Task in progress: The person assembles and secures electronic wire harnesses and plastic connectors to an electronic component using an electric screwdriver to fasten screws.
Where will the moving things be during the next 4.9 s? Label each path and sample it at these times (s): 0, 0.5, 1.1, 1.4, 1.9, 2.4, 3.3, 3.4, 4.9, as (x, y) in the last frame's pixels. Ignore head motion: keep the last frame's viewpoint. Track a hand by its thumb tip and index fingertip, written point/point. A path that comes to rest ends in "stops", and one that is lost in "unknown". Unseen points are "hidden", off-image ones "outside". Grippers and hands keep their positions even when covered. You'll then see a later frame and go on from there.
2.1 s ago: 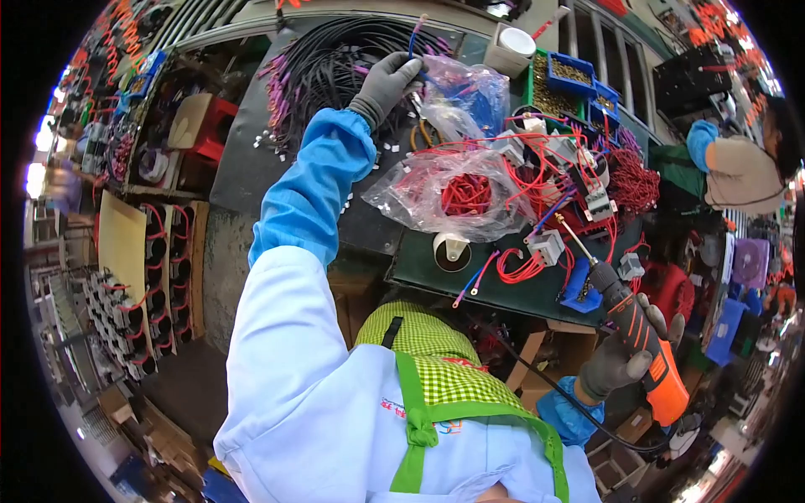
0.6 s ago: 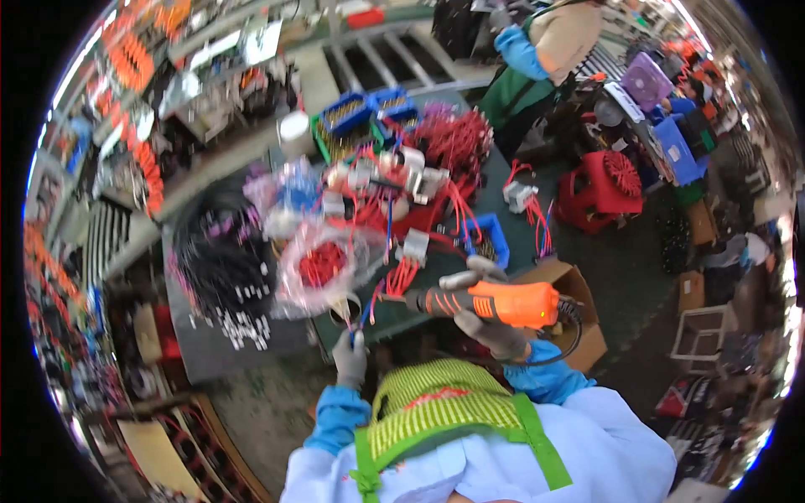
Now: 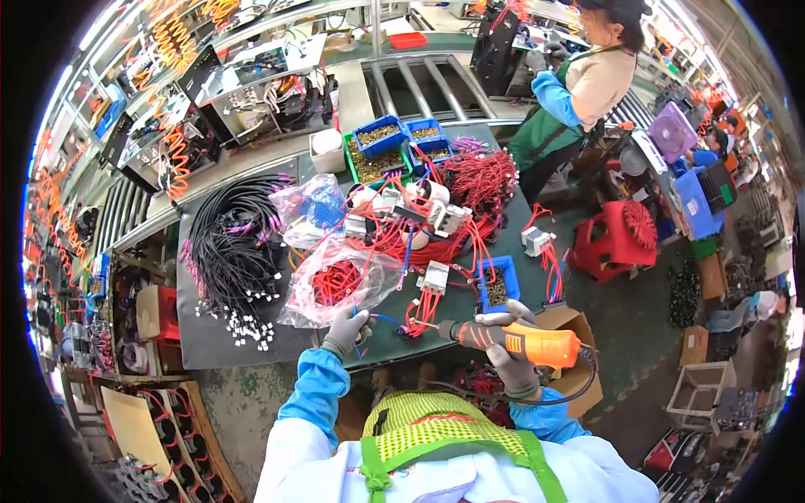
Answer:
orange and black electric screwdriver: (516, 342) (508, 347) (498, 353) (499, 356) (506, 360) (503, 361) (500, 359) (503, 360) (496, 358)
short blue wire with ring terminals: (356, 329) (347, 328) (346, 333) (349, 333) (354, 329) (355, 332) (361, 334) (362, 334) (290, 322)
left hand: (364, 312)/(368, 317) (358, 310)/(363, 318) (359, 316)/(362, 324) (358, 317)/(362, 323) (361, 314)/(366, 318) (360, 312)/(367, 315) (363, 312)/(370, 315) (364, 311)/(371, 315) (341, 332)/(338, 327)
right hand: (487, 347)/(512, 302) (482, 356)/(507, 308) (476, 363)/(501, 312) (475, 365)/(501, 315) (487, 369)/(514, 319) (482, 372)/(511, 320) (483, 371)/(510, 318) (483, 371)/(511, 318) (484, 368)/(508, 311)

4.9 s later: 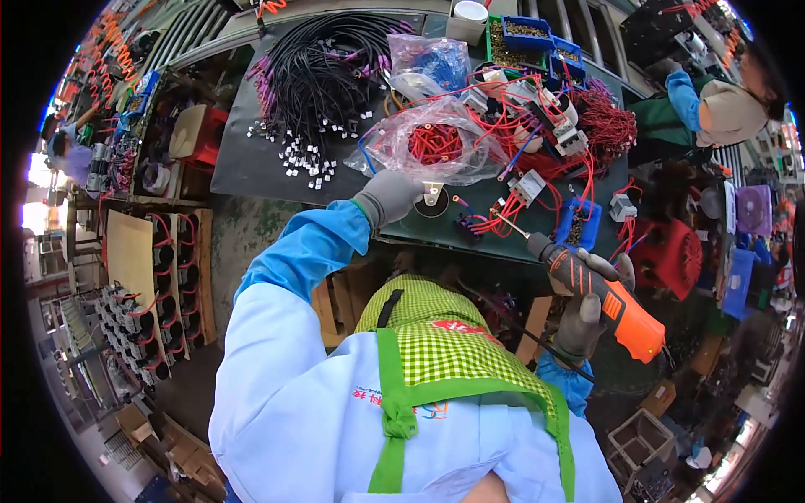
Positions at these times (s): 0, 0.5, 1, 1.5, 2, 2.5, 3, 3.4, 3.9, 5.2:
orange and black electric screwdriver: (601, 294) (569, 257) (555, 243) (553, 240) (515, 245) (499, 218) (473, 232) (462, 236) (464, 222) (439, 269)
short blue wire with ring terminals: (370, 165) (373, 192) (384, 176) (391, 171) (377, 174) (374, 182) (378, 179) (383, 180) (388, 163) (388, 176)
left hand: (423, 197)/(421, 190) (439, 198)/(442, 186) (436, 201)/(439, 196) (434, 198)/(437, 193) (419, 201)/(421, 199) (416, 204)/(418, 198) (417, 202)/(419, 197) (422, 203)/(425, 202) (428, 189)/(433, 185) (434, 210)/(430, 201)
right hand: (594, 298)/(625, 256) (549, 253)/(581, 217) (538, 239)/(568, 205) (536, 235)/(568, 203) (482, 240)/(517, 198) (461, 216)/(471, 195) (445, 226)/(458, 187) (429, 224)/(437, 198) (426, 215)/(434, 179) (422, 271)/(426, 229)

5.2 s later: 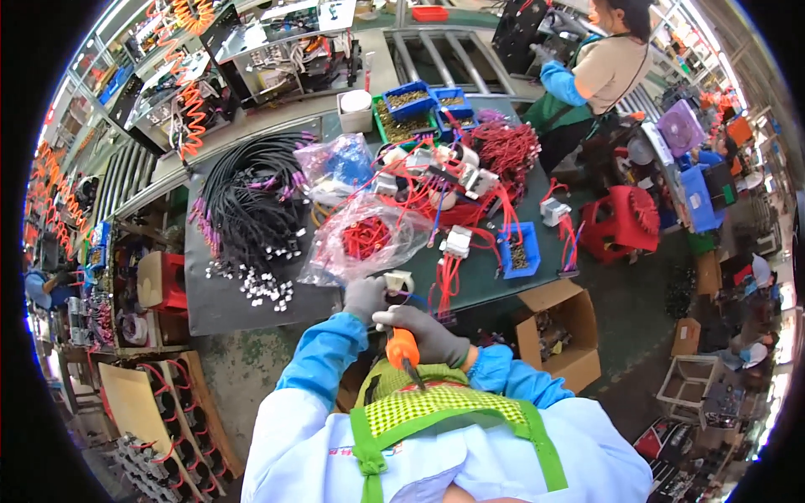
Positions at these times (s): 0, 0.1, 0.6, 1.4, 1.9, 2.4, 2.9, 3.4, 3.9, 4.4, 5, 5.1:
orange and black electric screwdriver: (402, 346) (422, 328) (538, 323) (532, 321) (440, 291) (434, 272) (436, 293) (409, 325) (546, 323) (649, 354) stops
short blue wire with ring terminals: (337, 282) (333, 281) (361, 280) hidden hidden hidden (356, 330) hidden hidden hidden (360, 308) (360, 308)
white cylindrical capacitor with metal bracket: (398, 285) (398, 285) (403, 297) (382, 304) (391, 320) (400, 312) (391, 278) (397, 282) (395, 283) (389, 280) stops
left hand: (387, 295)/(381, 288) (383, 294)/(378, 288) (403, 311)/(416, 274) (371, 276)/(390, 300) (372, 288)/(398, 305) (383, 281)/(403, 303) (390, 283)/(374, 263) (401, 298)/(381, 262) (386, 309)/(378, 261) (521, 278)/(518, 268) (502, 248)/(500, 244) (504, 247)/(502, 243)
right hand: (390, 352)/(377, 319) (400, 346)/(393, 303) (504, 333)/(523, 287) (502, 334)/(513, 299) (433, 319)/(420, 297) (430, 300)/(418, 282) (435, 313)/(428, 292) (422, 329)/(410, 310) (530, 333)/(541, 293) (651, 376)/(685, 338) (645, 381)/(672, 343) (648, 377)/(673, 338)

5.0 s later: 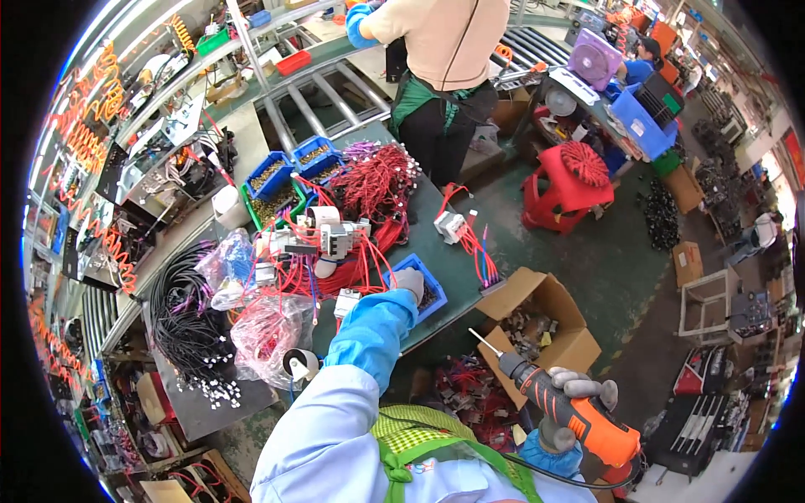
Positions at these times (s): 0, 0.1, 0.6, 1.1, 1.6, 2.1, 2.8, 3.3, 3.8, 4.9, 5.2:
orange and black electric screwdriver: (572, 412) (571, 404) (550, 386) (413, 436) (352, 427) (363, 427) (380, 409) (378, 401) (389, 383) (407, 387) (405, 391)
short red wire with ring terminals: hidden hidden hidden hidden hidden (269, 321) (219, 302) (252, 407) (299, 371) (326, 347) (302, 329)
left hand: (414, 285)/(412, 280) (414, 284)/(413, 279) (414, 297)/(429, 290) (319, 338)/(333, 342) (272, 350)/(297, 347) (269, 325)/(269, 316) (211, 316)/(219, 314) (232, 400)/(243, 374) (299, 387)/(297, 382) (327, 348)/(325, 344) (296, 331)/(301, 322)
right hand: (567, 447)/(613, 377) (569, 441)/(614, 370) (553, 426)/(598, 340) (428, 471)/(445, 388) (343, 455)/(359, 377) (356, 451)/(388, 375) (367, 426)/(397, 356) (366, 413)/(383, 348) (374, 394)/(395, 334) (394, 391)/(412, 341) (388, 397)/(396, 352)

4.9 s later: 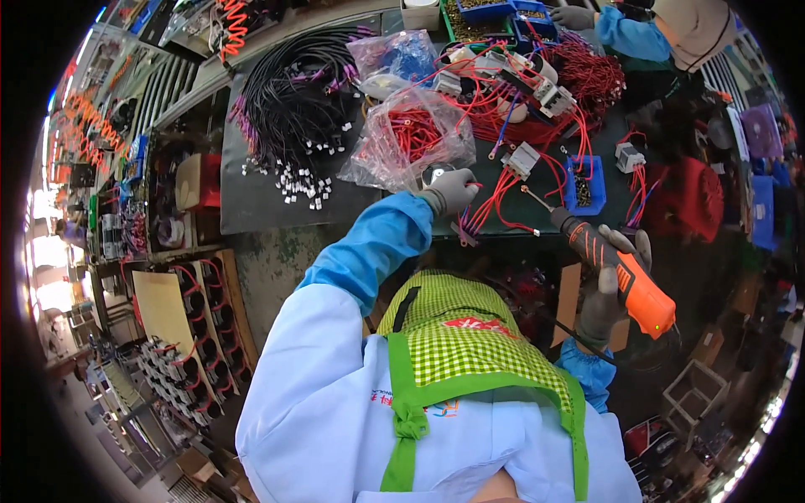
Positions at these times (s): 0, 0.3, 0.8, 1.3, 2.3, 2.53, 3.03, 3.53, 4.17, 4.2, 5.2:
orange and black electric screwdriver: (616, 268) (607, 270) (559, 208) (557, 192) (556, 164) (548, 150) (522, 126) (549, 152) (553, 156) (553, 156) (535, 138)
short red wire with ring terminals: (474, 186) (461, 155) (441, 178) (443, 176) (445, 178) (444, 179) (446, 178) (438, 197) (428, 221) stops
left hand: (478, 187)/(474, 183) (456, 154)/(461, 148) (450, 177)/(457, 178) (450, 176)/(457, 179) (454, 182)/(459, 186) (455, 183)/(460, 187) (458, 177)/(461, 181) (426, 190)/(432, 192) (427, 182)/(436, 188) (427, 181)/(436, 187) (435, 179)/(436, 177)
right hand: (609, 265)/(641, 232) (587, 268)/(619, 232) (545, 204)/(560, 173) (546, 182)/(565, 157) (547, 154)/(548, 137) (540, 140)/(539, 125) (499, 124)/(501, 107) (548, 132)/(550, 124) (559, 139)/(558, 133) (559, 139)/(558, 134) (532, 119)/(539, 114)

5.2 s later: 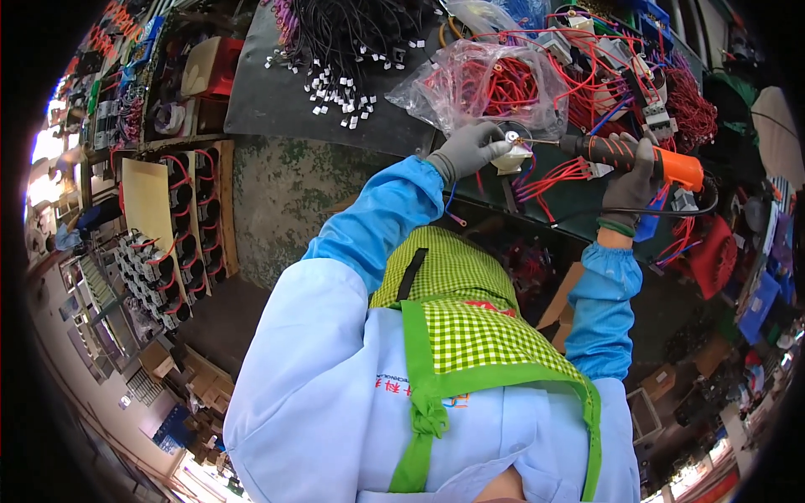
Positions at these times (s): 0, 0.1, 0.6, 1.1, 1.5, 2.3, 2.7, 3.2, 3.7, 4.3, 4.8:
orange and black electric screwdriver: (634, 157) (633, 155) (634, 162) (633, 166) (632, 154) (639, 140) (630, 144) (605, 140) (604, 146) (593, 161) (600, 161)
short blue wire with ring terminals: (452, 194) (450, 198) (451, 195) (452, 193) (449, 207) hidden hidden hidden (433, 169) stops
white cylindrical capacitor with metal bracket: (511, 148) (508, 149) (513, 149) (512, 149) (512, 149) (518, 153) (518, 155) (514, 155) (523, 158) (520, 165) (521, 167)
short red wire with ring terminals: (479, 180) (482, 178) (484, 179) (471, 182) (473, 183) (479, 192) (471, 195) hidden hidden hidden hidden
left hand: (504, 141)/(501, 138) (506, 144)/(502, 136) (501, 150)/(502, 138) (501, 141)/(500, 133) (503, 137)/(501, 131) (504, 140)/(505, 137) (506, 148)/(507, 143) (516, 159)/(511, 139) (536, 173)/(514, 127) (521, 184)/(535, 146) (525, 178)/(520, 134)
right hand: (646, 141)/(645, 132) (646, 140)/(645, 131) (647, 148)/(646, 138) (647, 155)/(648, 145) (634, 134)/(641, 118) (629, 128)/(638, 108) (624, 129)/(635, 105) (562, 131)/(586, 95) (563, 138)/(584, 97) (551, 148)/(573, 107) (562, 154)/(585, 110)

